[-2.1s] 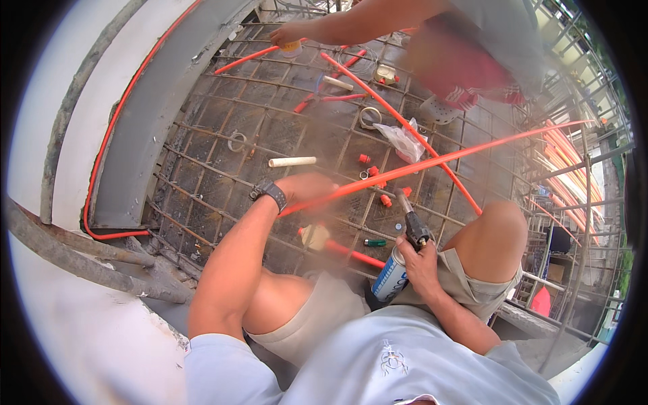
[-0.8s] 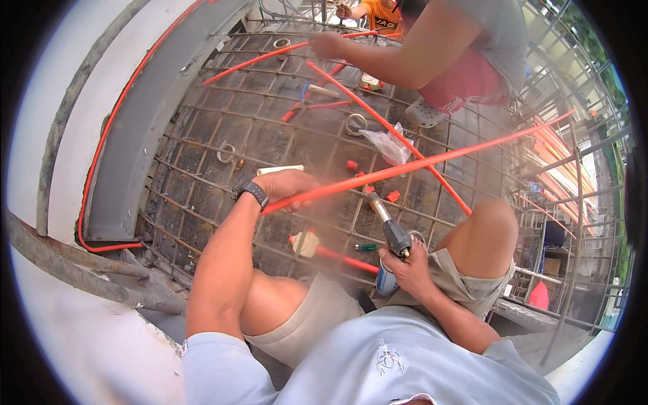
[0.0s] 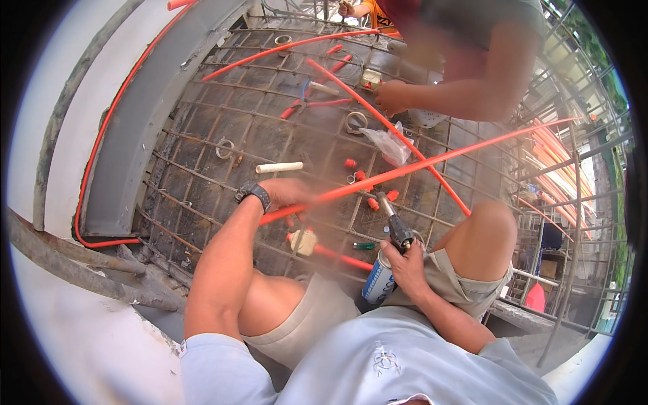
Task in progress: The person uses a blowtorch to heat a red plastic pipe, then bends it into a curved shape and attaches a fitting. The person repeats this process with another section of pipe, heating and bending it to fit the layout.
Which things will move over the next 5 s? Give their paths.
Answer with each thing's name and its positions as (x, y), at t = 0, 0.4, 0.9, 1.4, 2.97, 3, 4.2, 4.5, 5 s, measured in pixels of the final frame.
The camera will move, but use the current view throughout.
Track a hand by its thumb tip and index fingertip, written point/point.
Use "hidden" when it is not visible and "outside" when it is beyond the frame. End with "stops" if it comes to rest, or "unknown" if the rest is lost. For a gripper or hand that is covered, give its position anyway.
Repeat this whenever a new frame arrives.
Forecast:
long red plastic pipe: (417, 166) (424, 166) (447, 167) (451, 164) (435, 169) (434, 169) (433, 150) (433, 153) (443, 161)
blowtorch with blue and white gas canister: (393, 250) (387, 252) (388, 244) (383, 253) (379, 261) (384, 257) (362, 260) (401, 240) (470, 283)
left hand: (319, 200)/(312, 208) (315, 216)/(305, 206) (311, 219)/(303, 203) (325, 218)/(320, 215) (335, 213)/(329, 213) (334, 212)/(330, 214) (302, 196)/(307, 191) (313, 200)/(313, 195) (325, 221)/(322, 212)
right hand: (382, 246)/(386, 248) (371, 254)/(377, 252) (370, 253)/(376, 251) (376, 261)/(381, 259) (376, 255)/(382, 257) (379, 254)/(384, 255) (356, 272)/(364, 252) (385, 250)/(393, 245) (457, 305)/(459, 285)

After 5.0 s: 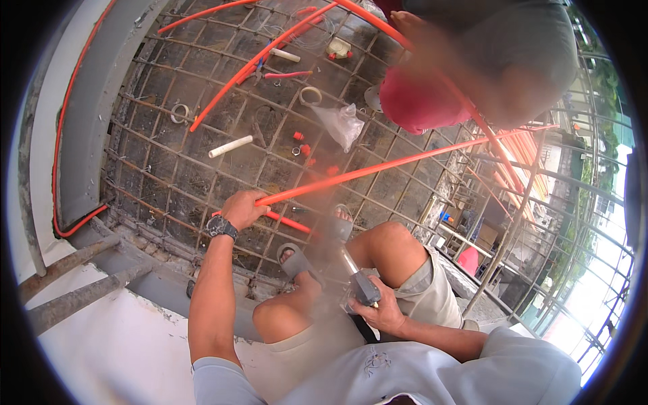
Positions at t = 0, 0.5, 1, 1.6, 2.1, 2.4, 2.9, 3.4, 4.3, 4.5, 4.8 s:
long red plastic pipe: (380, 168) (388, 185) (418, 204) (424, 209) (445, 210) (452, 188) (442, 170) (429, 187) (430, 182) (428, 184) (424, 186)
blowtorch with blue and white gas canister: (362, 290) (379, 333) (407, 332) (444, 321) (430, 299) (418, 283) (400, 259) (408, 264) (399, 247) stops
left hand: (267, 209)/(265, 198) (275, 226)/(274, 214) (287, 258)/(284, 245) (308, 274)/(302, 260) (345, 265)/(331, 257) (337, 246)/(322, 242) (347, 208)/(331, 208) (367, 211)/(364, 208) (361, 200)/(354, 202) (363, 197)/(357, 202) (355, 196)/(351, 202)
right hand: (349, 303)/(356, 288) (366, 345)/(373, 326) (397, 346)/(403, 329) (440, 328)/(441, 314) (424, 312)/(426, 293) (414, 295)/(416, 276) (394, 267)/(396, 256) (400, 269)/(403, 265) (390, 248)/(393, 248) stops

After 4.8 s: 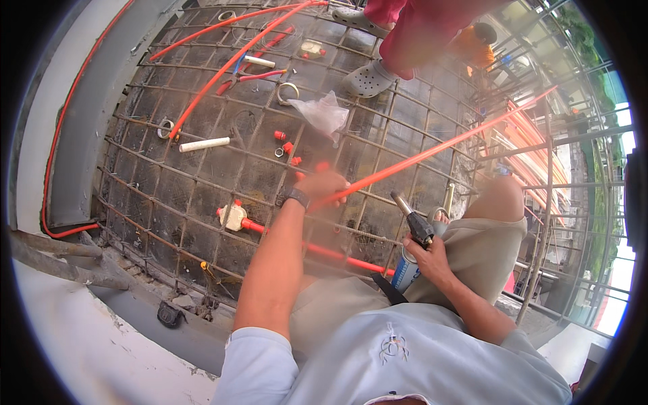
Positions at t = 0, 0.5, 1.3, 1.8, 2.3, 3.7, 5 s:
long red plastic pipe: (430, 153) (429, 143) (434, 154) (437, 162) stops
blowtorch with blue and white gas canister: (415, 243) (420, 241) (423, 227) (417, 246) (434, 240) (427, 242) (421, 240)
left hand: (349, 184)/(346, 195) (349, 188)/(344, 188) (349, 187)/(338, 199) (350, 187)/(344, 205) (351, 190)/(346, 210) (347, 197)/(335, 208) (349, 214)/(332, 209)
right hand: (407, 238)/(410, 241) (408, 236)/(412, 240) (411, 221)/(415, 224) (410, 239)/(412, 242) (423, 231)/(425, 236) (414, 238)/(420, 242) (412, 233)/(416, 237)

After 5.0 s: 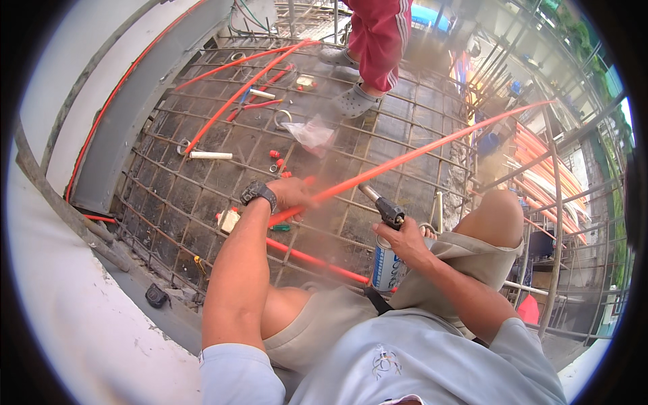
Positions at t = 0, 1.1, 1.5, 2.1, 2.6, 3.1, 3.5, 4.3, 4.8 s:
left hand: (318, 207)/(305, 205) (311, 189)/(307, 201) (314, 193)/(307, 203) (317, 208)/(300, 202) (315, 205)/(301, 203) (305, 176)/(302, 188) (308, 181)/(302, 193) (310, 189)/(302, 200) (308, 194)/(303, 203)
right hand: (378, 223)/(385, 230) (376, 225)/(384, 232) (377, 222)/(384, 229) (374, 223)/(381, 229) (377, 221)/(385, 228) (382, 225)/(387, 230) (372, 229)/(381, 231) (373, 225)/(381, 231) (367, 230)/(375, 233)

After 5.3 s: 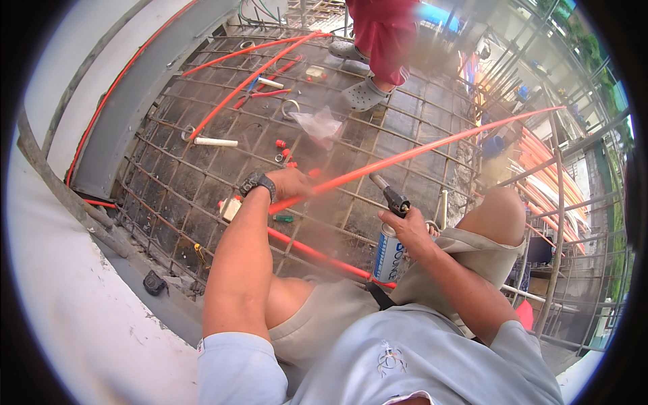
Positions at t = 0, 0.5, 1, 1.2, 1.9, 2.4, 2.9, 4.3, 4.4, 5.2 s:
blowtorch with blue and white gas canister: (395, 223) (394, 224) (392, 238) (401, 235) (386, 233) (389, 236) (387, 229) (391, 208) stops
left hand: (316, 194)/(307, 196) (313, 186)/(305, 192) (310, 173)/(303, 181) (310, 177)/(301, 181) (310, 175)/(306, 186) (307, 182)/(305, 181) (305, 185)/(305, 179) (301, 191)/(302, 181) (301, 191)/(302, 182) (308, 171)/(298, 183)
right hand: (377, 214)/(384, 222) (378, 218)/(385, 225) (382, 230)/(385, 232) (389, 224)/(392, 227) (376, 228)/(377, 231) (379, 228)/(380, 232) (378, 217)/(380, 228) (375, 203)/(390, 209) stops

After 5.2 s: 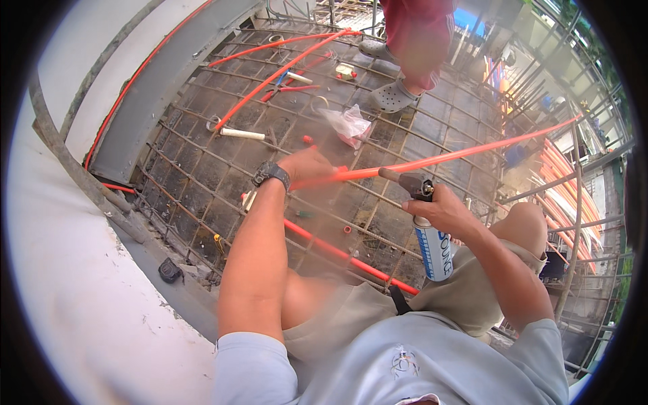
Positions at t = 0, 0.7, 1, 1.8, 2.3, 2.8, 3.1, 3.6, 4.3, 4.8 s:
long red plastic pipe: (433, 161) (435, 155) (433, 150) (440, 155) (441, 151) (436, 145) (434, 150) (418, 176) (416, 181) (416, 184)
blowtorch with blue and white gas canister: (423, 211) (411, 237) (416, 238) (431, 240) (413, 242) (463, 201) (458, 207) (426, 236) (414, 236) (409, 237)
left hand: (337, 170)/(326, 181) (342, 174)/(330, 182) (342, 171)/(333, 183) (334, 185)/(325, 179) (334, 188)/(319, 178) (337, 176)/(323, 175) (325, 187)/(314, 179) (323, 221)/(313, 215) (322, 230)/(314, 225) (316, 222)/(310, 219)
right hand: (404, 208)/(416, 214) (405, 225)/(401, 237) (411, 223)/(407, 236) (425, 226)/(420, 236) (404, 231)/(404, 240) (452, 189)/(453, 201) (444, 202)/(446, 212) (420, 225)/(423, 232) (400, 231)/(408, 239) (397, 233)/(406, 239)

